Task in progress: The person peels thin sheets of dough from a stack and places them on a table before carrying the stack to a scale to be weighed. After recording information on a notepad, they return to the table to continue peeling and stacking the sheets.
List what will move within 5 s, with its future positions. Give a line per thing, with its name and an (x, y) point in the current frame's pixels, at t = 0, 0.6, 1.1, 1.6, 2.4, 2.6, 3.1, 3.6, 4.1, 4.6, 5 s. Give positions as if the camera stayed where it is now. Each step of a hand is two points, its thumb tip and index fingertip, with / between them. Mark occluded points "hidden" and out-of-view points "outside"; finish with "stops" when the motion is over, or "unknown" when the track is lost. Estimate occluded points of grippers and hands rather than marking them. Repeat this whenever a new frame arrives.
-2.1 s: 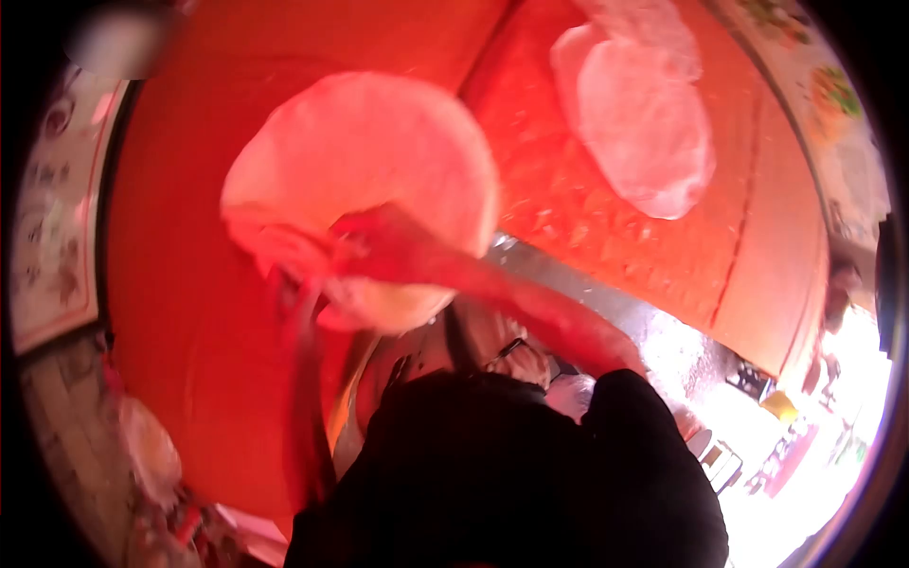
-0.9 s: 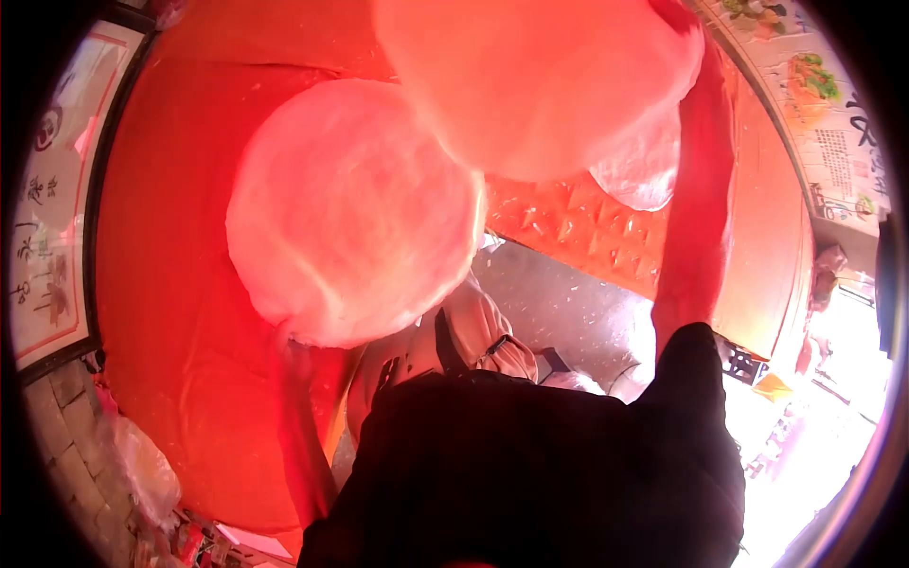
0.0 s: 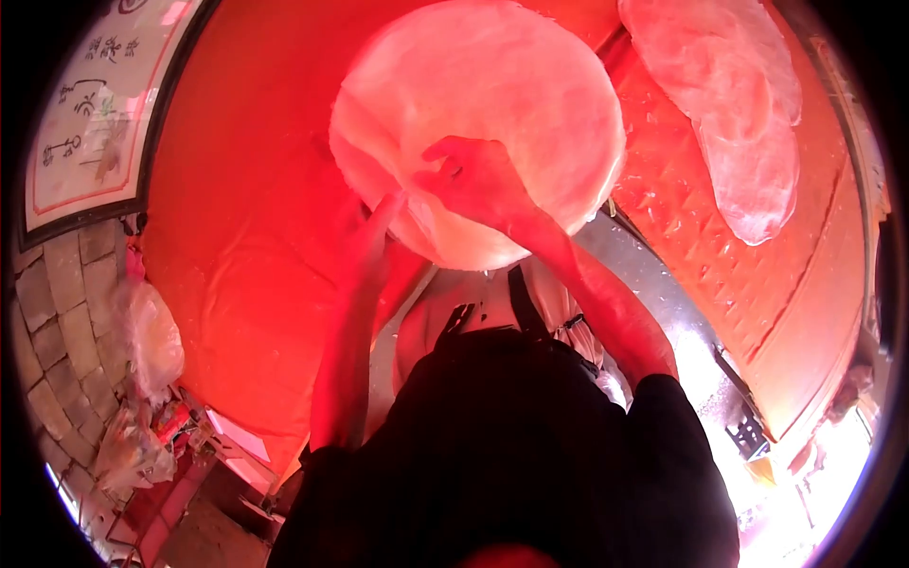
thin round dough sheet: (480, 121) (498, 110) (718, 163) (727, 206) stops
thin round dough sheet: hidden hidden hidden (495, 120) (487, 125) (486, 126) (514, 100) (789, 158) (783, 190) stops
left hand: (387, 194)/(390, 182) (361, 212)/(366, 199) (359, 213)/(379, 197) (404, 191)/(394, 167) (396, 188)/(393, 166) (404, 193)/(394, 168) (378, 194)/(381, 175) (359, 197)/(377, 178) (383, 205)/(381, 179) (380, 202)/(384, 189) (379, 194)/(386, 181)
right hand: (426, 184)/(427, 165) (469, 159)/(461, 130) (776, 256)/(773, 253) (464, 199)/(464, 161) (442, 185)/(437, 181) (439, 187)/(432, 183) (516, 118)/(516, 115) (820, 209)/(836, 229) (467, 173)/(458, 156) (422, 198)/(430, 180) (439, 165)/(446, 155)

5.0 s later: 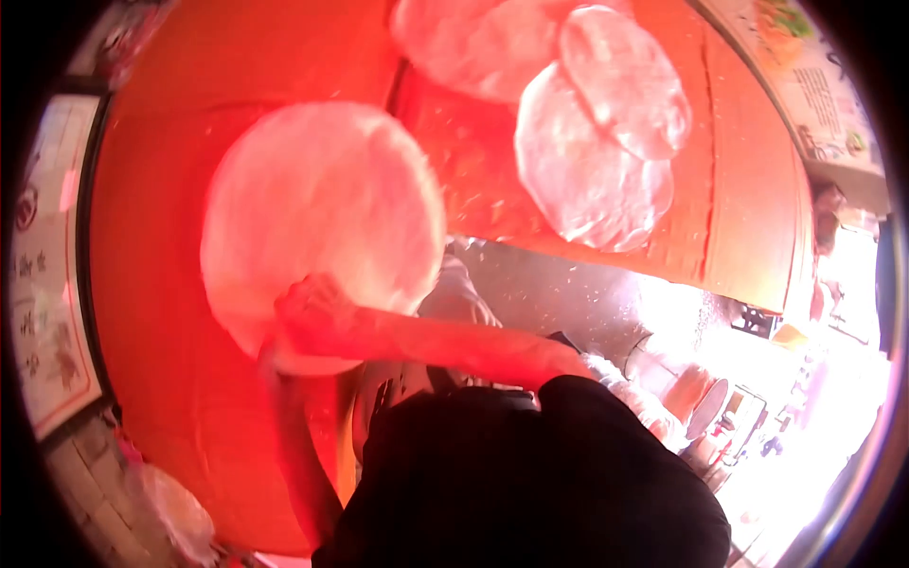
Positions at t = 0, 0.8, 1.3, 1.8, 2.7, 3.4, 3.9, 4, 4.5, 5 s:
stack of round dough sheets: (322, 234) (317, 240) (305, 232) (303, 244) (304, 248) (314, 250) (317, 234) (318, 231) (312, 220) (322, 227)
thin round dough sheet: (324, 220) (610, 29) stops
thin round dough sheet: hidden hidden (287, 223) (264, 258) (265, 266) (294, 188) (564, 18) outside outside outside
left hand: (268, 333)/(270, 318) (259, 339)/(257, 322) (268, 324)/(261, 303) (269, 333)/(265, 316) (275, 326)/(270, 318) (275, 340)/(270, 325) stops
right hand: (289, 295)/(290, 284) (600, 52)/(598, 41) (300, 292)/(299, 265) (303, 314)/(293, 286) (301, 319)/(298, 308) (343, 234)/(343, 230) outside outside (501, 19)/(491, 12) (297, 307)/(289, 281)

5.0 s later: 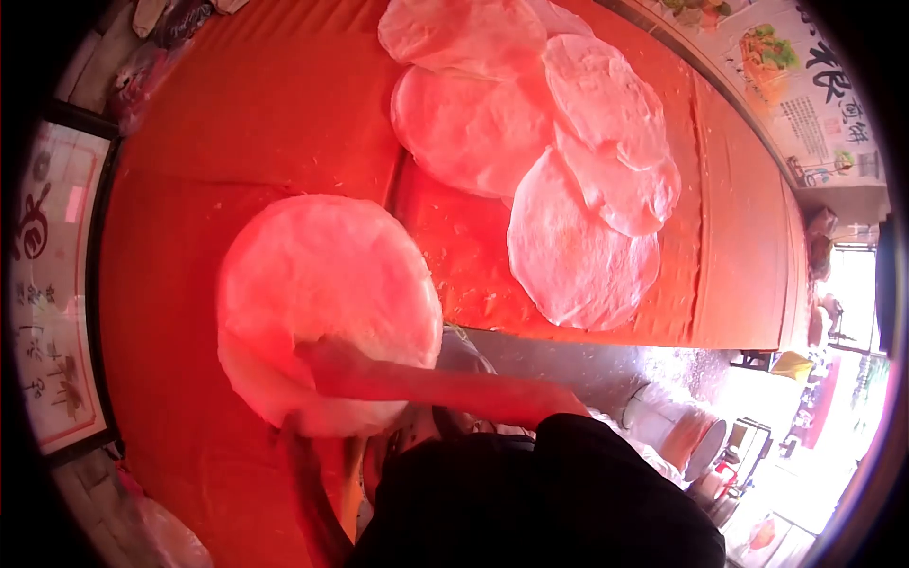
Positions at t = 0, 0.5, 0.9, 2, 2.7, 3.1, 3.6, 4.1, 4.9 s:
stack of round dough sheets: (330, 310) (326, 319) (325, 316) (332, 303) (318, 318) (326, 354) (321, 322) (328, 309) (331, 310)
thin round dough sheet: (332, 291) (603, 147) (592, 126) (565, 32) hidden hidden hidden hidden hidden
thin round dough sheet: hidden hidden hidden (343, 283) (302, 323) (325, 258) (371, 63) (427, 84) (427, 84)
thin round dough sheet: hidden hidden hidden hidden hidden hidden hidden (329, 288) (495, 159)
left hand: (290, 417)/(279, 402) (283, 421)/(287, 408) (277, 414)/(279, 401) (298, 393)/(284, 375) (294, 394)/(290, 383) (281, 422)/(269, 402) (284, 425)/(275, 393) (305, 362)/(305, 336) (280, 408)/(278, 394)
right hand: (312, 393)/(303, 367) (728, 146)/(708, 122) (663, 14)/(656, 12) (331, 397)/(305, 372) (322, 370)/(322, 356) (401, 220)/(391, 215) outside (332, 369)/(326, 342) (582, 200)/(577, 190)

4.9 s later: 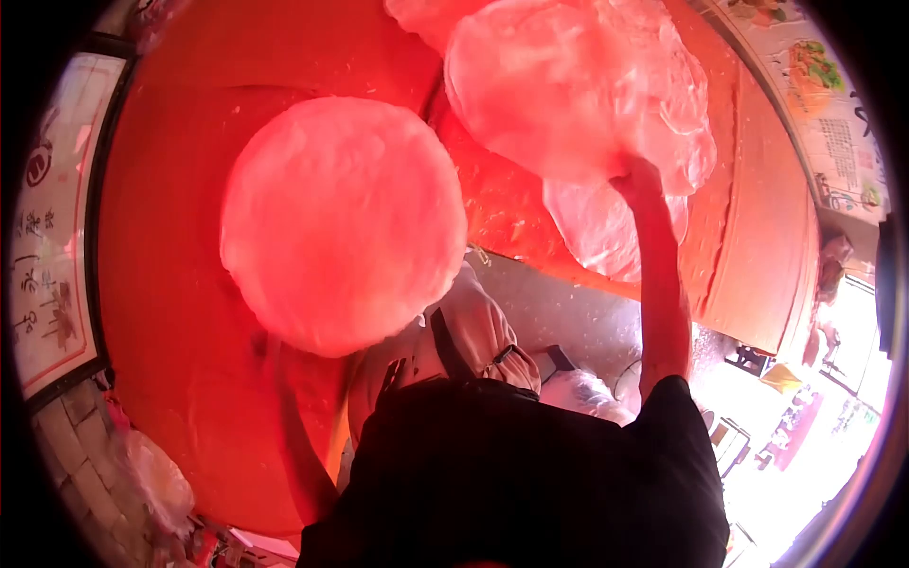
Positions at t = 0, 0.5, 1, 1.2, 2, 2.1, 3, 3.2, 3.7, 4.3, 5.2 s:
stack of round dough sheets: (344, 224) (344, 223) (318, 246) (318, 249) (338, 236) (347, 230) (325, 242) (325, 245) (315, 255) (332, 242) (338, 226)
thin round dough sheet: hidden hidden (321, 234) (320, 238) (512, 148) (568, 152) (636, 188) stops
thin round dough sheet: hidden hidden hidden hidden hidden hidden (323, 236) (326, 237) (319, 244) (330, 238) (705, 188)
left hand: (277, 327)/(276, 312) (269, 321)/(277, 316) (262, 326)/(268, 309) (270, 321)/(273, 305) (272, 314)/(271, 293) (271, 314)/(271, 292) (268, 308)/(270, 294) (271, 314)/(272, 297) (269, 315)/(267, 284) (286, 317)/(272, 297) (270, 310)/(270, 291)
right hand: (622, 146)/(617, 137) (568, 194)/(572, 178) (310, 339)/(298, 301) (315, 330)/(312, 309) (632, 131)/(627, 120) (694, 171)/(692, 160) (328, 313)/(318, 294) (324, 297)/(319, 276) (332, 319)/(327, 301) (346, 283)/(347, 281) (798, 218)/(794, 193)

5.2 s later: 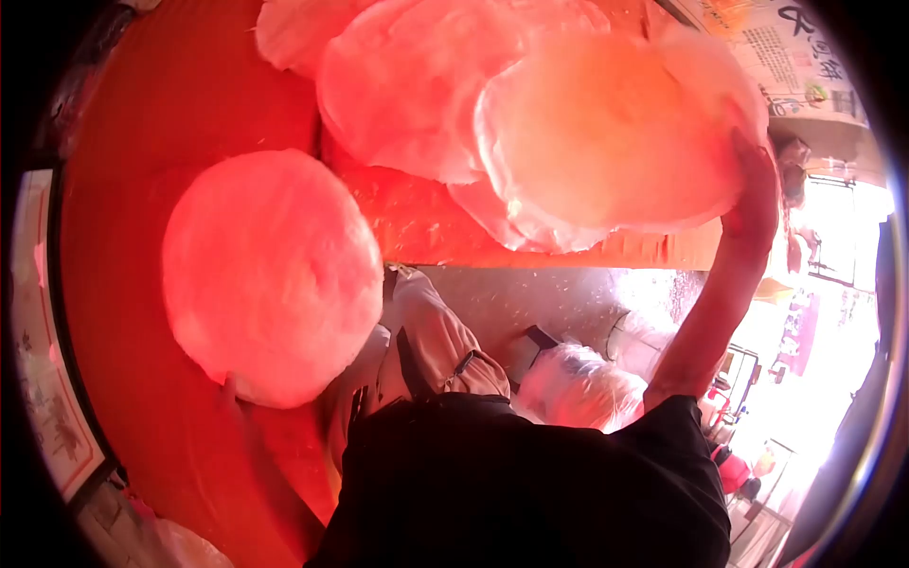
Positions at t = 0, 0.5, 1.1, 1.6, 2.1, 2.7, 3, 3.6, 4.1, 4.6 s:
stack of round dough sheets: (273, 277) (271, 277) (274, 276) (253, 291) (254, 297) (256, 301) (262, 295) (273, 294) (273, 276) (265, 274)
thin round dough sheet: (625, 131) (639, 65) (595, 32) stops
thin round dough sheet: hidden hidden hidden (255, 279) (257, 282) (259, 287) (271, 275) (295, 222) (637, 143) (633, 142)
left hand: (232, 374)/(229, 356) (228, 364)/(226, 346) (223, 378)/(221, 359) (220, 389)/(220, 357) (230, 372)/(221, 354) (227, 367)/(232, 356) (231, 380)/(233, 367) (234, 373)/(235, 360) stops
right hand: (735, 130)/(724, 106) (732, 53)/(731, 37) (476, 150)/(470, 131) (264, 383)/(240, 348) (263, 364)/(258, 346) (268, 381)/(265, 363) (278, 340)/(281, 332) (321, 238)/(326, 233) (660, 223)/(655, 226) (279, 376)/(265, 343)

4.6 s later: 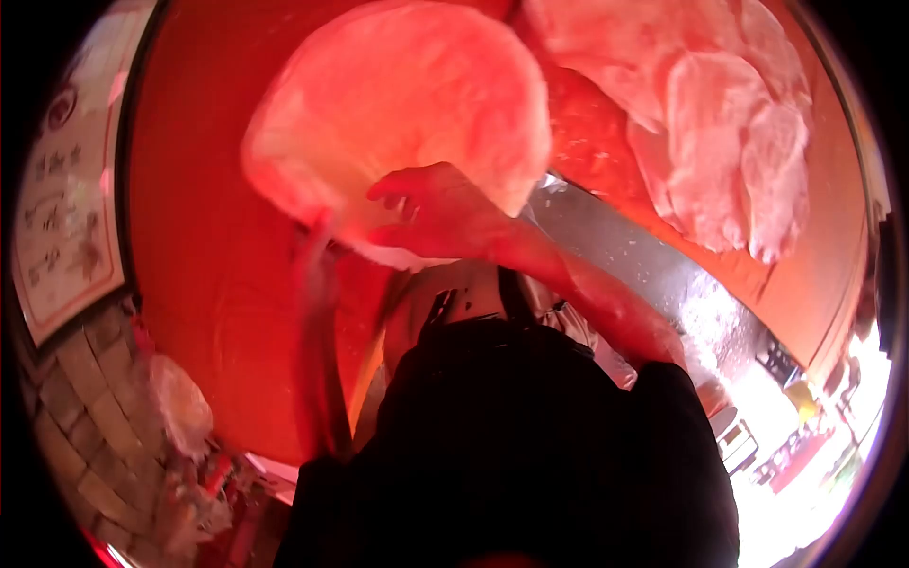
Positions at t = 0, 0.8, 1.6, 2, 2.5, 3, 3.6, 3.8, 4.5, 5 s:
stack of round dough sheets: (398, 128) (389, 146) (388, 149) (394, 162) (404, 139) (394, 138) (384, 141) (381, 144) (381, 135) (378, 135)
thin round dough sheet: (402, 116) (407, 135) (412, 136) (427, 127) (638, 54) (796, 263) hidden (766, 13) stops
left hand: (313, 218)/(314, 196) (333, 216)/(315, 198) (349, 239)/(342, 211) (351, 249)/(344, 219) (334, 218)/(337, 200) (343, 190)/(346, 176) (353, 170)/(354, 163) (345, 174)/(347, 166) (321, 221)/(333, 203) (309, 219)/(328, 205)
right hand: (382, 237)/(378, 196) (379, 230)/(381, 226) (376, 232)/(384, 231) (429, 113)/(425, 116) (804, 43)/(785, 22) unknown

